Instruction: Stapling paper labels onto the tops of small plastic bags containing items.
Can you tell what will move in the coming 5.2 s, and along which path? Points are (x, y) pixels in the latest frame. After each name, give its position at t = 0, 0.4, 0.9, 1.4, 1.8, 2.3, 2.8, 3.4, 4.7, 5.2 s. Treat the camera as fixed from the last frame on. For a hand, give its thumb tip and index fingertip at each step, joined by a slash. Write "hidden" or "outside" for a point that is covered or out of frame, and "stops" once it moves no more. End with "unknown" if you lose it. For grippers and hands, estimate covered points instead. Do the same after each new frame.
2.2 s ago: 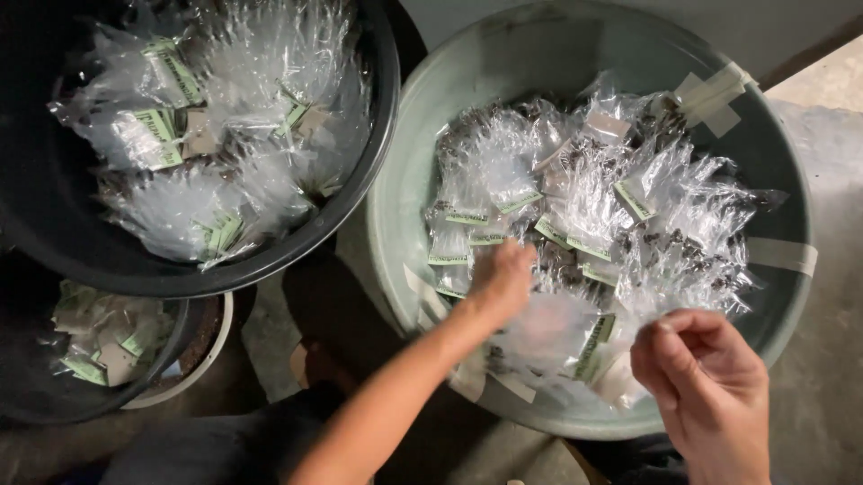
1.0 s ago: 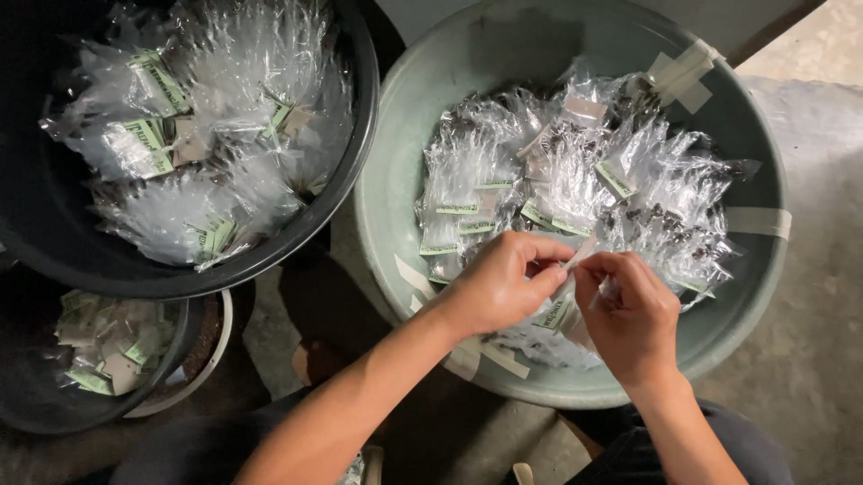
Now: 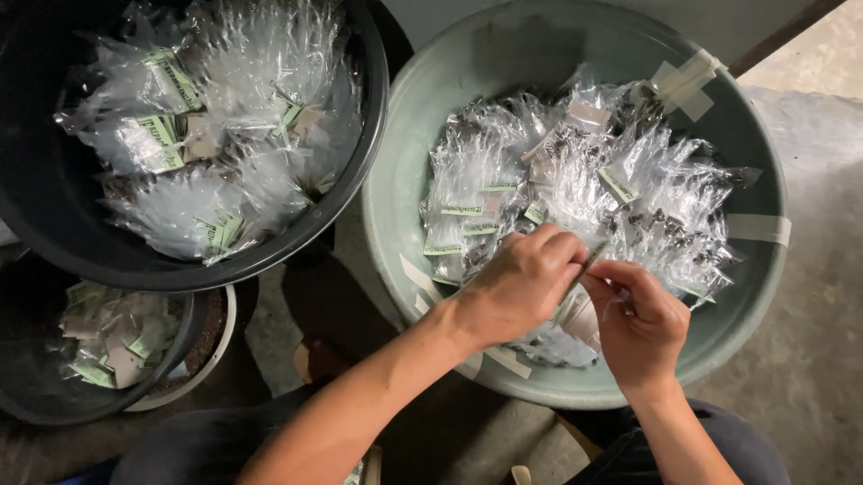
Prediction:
large strung bundle of labelled plastic packets: (560, 334) (550, 323) (559, 321) (551, 294) (545, 325) (562, 329) (557, 307) (541, 290) (547, 320) (550, 318)
left hand: (577, 269)/(585, 265) (556, 252)/(557, 245) (562, 267)/(553, 279) (469, 200)/(474, 197) (555, 271)/(561, 276) (562, 286)/(565, 286) (617, 289)/(629, 274) (477, 217)/(482, 201) (550, 285)/(563, 272) (549, 277)/(546, 278)
right hand: (593, 271)/(593, 271) (585, 278)/(589, 264) (654, 298)/(651, 298) (636, 293)/(633, 294) (578, 286)/(580, 289) (575, 293)/(578, 281) (626, 294)/(625, 285) (614, 309)/(610, 303) (566, 288)/(571, 286) (573, 301)/(576, 282)

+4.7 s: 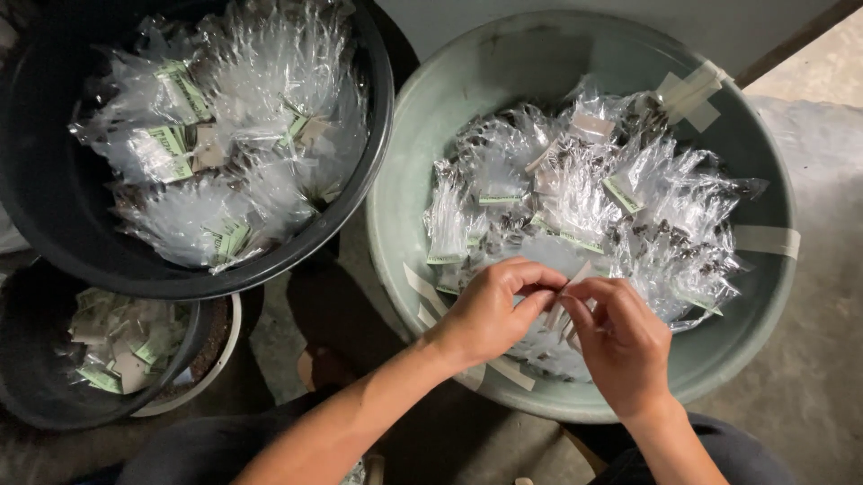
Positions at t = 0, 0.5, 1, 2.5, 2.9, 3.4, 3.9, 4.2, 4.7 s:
large strung bundle of labelled plastic packets: (550, 330) (553, 328) (548, 310) (541, 320) (551, 326) (558, 330) (557, 329) (552, 332) (556, 311)
small clear packet with green label: hidden hidden hidden (560, 273) (564, 267) (581, 264) (579, 267) (568, 288) hidden
left hand: (553, 295)/(566, 282) (552, 287)/(549, 288) (528, 224)/(519, 246) (554, 283)/(573, 287) (555, 271)/(571, 265) (566, 284)/(581, 261) (566, 283)/(583, 268) (565, 288)/(571, 290) (618, 286)/(620, 276)
right hand: (569, 298)/(575, 296) (577, 311)/(579, 292) (620, 329)/(619, 324) (572, 295)/(574, 297) (585, 288)/(586, 289) (583, 286)/(586, 286) (581, 285)/(583, 286) (578, 294)/(585, 276) (618, 302)/(618, 289)

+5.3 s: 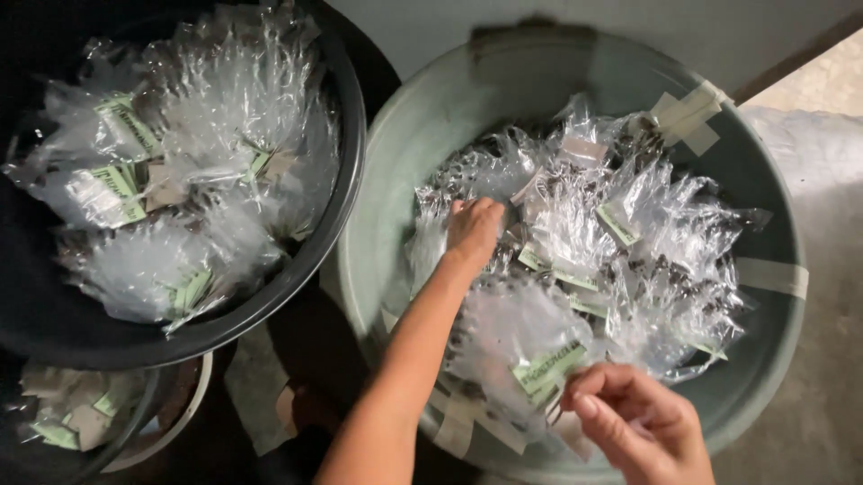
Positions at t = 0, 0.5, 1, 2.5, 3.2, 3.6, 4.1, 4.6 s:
large strung bundle of labelled plastic packets: (523, 353) (521, 352) (534, 394) (543, 379) (550, 384) (513, 349) (494, 339) (505, 358)
small clear packet with green label: hidden (490, 217) (551, 330) hidden hidden hidden hidden hidden
left hand: (497, 223)/(499, 228) (480, 224)/(476, 239) (547, 348)/(561, 330) (581, 345)/(584, 323) (564, 321)/(565, 322) (539, 303)/(534, 318) (543, 321)/(559, 308) (530, 323)/(536, 334)
right hand: (580, 406)/(575, 402) (592, 368)/(588, 367) (564, 354)/(565, 359) (598, 320)/(602, 324) (537, 350)/(572, 302) (590, 315)/(566, 300) (568, 299)/(570, 314) (562, 321)/(570, 314)

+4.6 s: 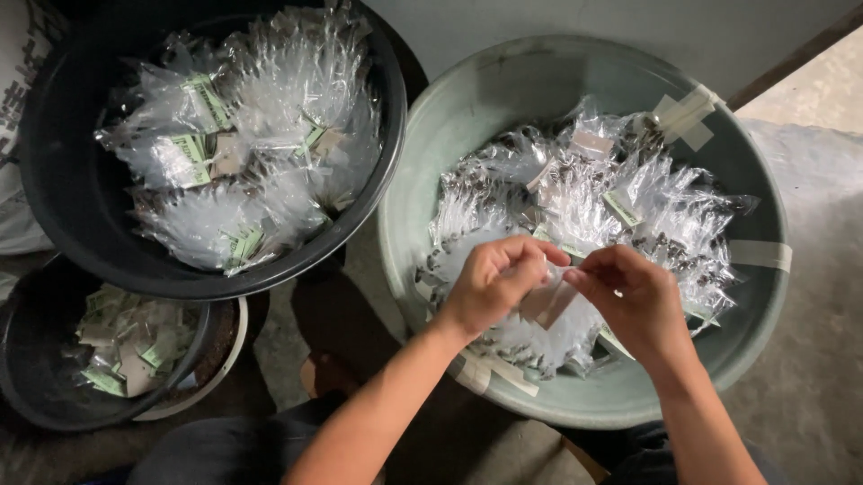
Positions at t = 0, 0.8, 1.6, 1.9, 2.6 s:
large strung bundle of labelled plastic packets: (523, 303) (514, 299) (505, 298) (509, 302) (500, 295)
left hand: (547, 262)/(552, 274) (547, 271)/(555, 266) (552, 277)/(558, 278) (549, 286)/(557, 280) (553, 303)/(545, 307)
right hand: (572, 277)/(580, 272) (561, 276)/(559, 278) (562, 274)/(559, 276) (549, 291)/(547, 285) (563, 305)/(553, 296)

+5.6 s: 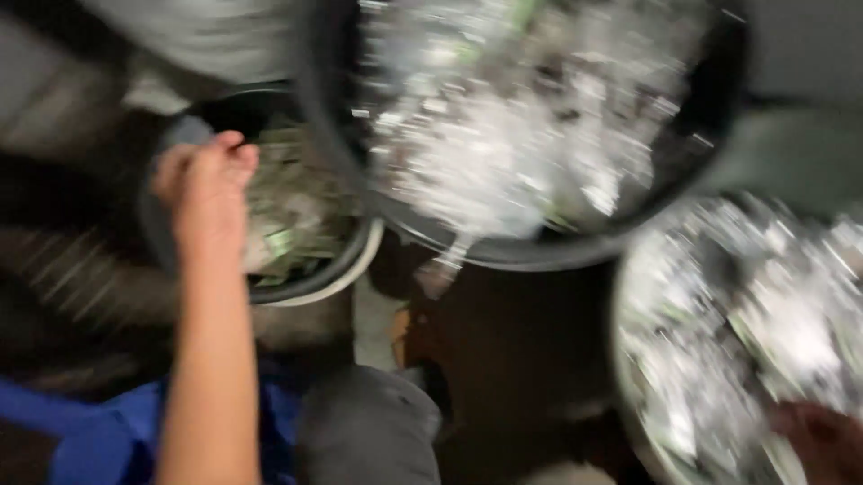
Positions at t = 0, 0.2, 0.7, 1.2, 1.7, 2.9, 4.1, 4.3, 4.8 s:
clear plastic string with a small bunch of packets: hidden hidden outside outside outside (834, 473) (765, 429) (751, 424) outside
left hand: (234, 157)/(229, 165) (501, 352)/(508, 355) outside outside outside (781, 449)/(792, 421) (758, 391)/(759, 390) (742, 343)/(734, 342) outside
right hand: (784, 414)/(783, 399) outside/(849, 456) outside outside outside (842, 475)/(853, 478) (775, 472)/(763, 478) outside outside

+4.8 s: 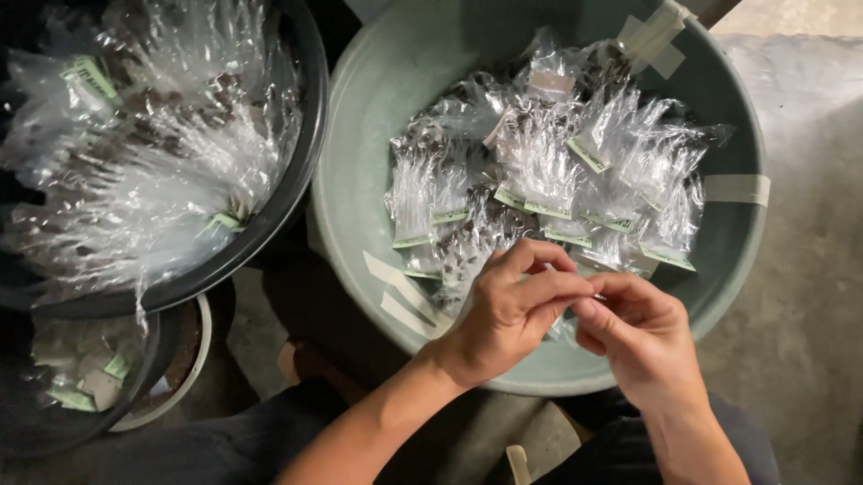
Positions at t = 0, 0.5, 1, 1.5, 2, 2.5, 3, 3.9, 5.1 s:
clear plastic string with a small bunch of packets: (539, 313) (513, 300) (526, 288) (517, 304) (512, 296) (535, 288) (525, 276) (522, 283) (513, 268)
small clear packet with green label: hidden hidden (517, 184) (539, 268) hidden hidden hidden hidden hidden
small clear packet with green label: hidden hidden hidden hidden hidden hidden (515, 161) (524, 260) hidden
left hand: (579, 295)/(592, 286) (534, 217)/(542, 210) (505, 207)/(513, 206) (523, 281)/(543, 262) (491, 277)/(491, 283) (548, 224)/(559, 220) (506, 184)/(512, 179) (511, 266)/(515, 268) (481, 183)/(478, 172)
right hand: (583, 307)/(585, 294) (570, 322)/(565, 322) (574, 284)/(577, 285) (547, 274)/(546, 279) (530, 310)/(538, 296) (600, 284)/(600, 287) (586, 280)/(585, 278) (544, 289)/(547, 286) (567, 285)/(568, 282)

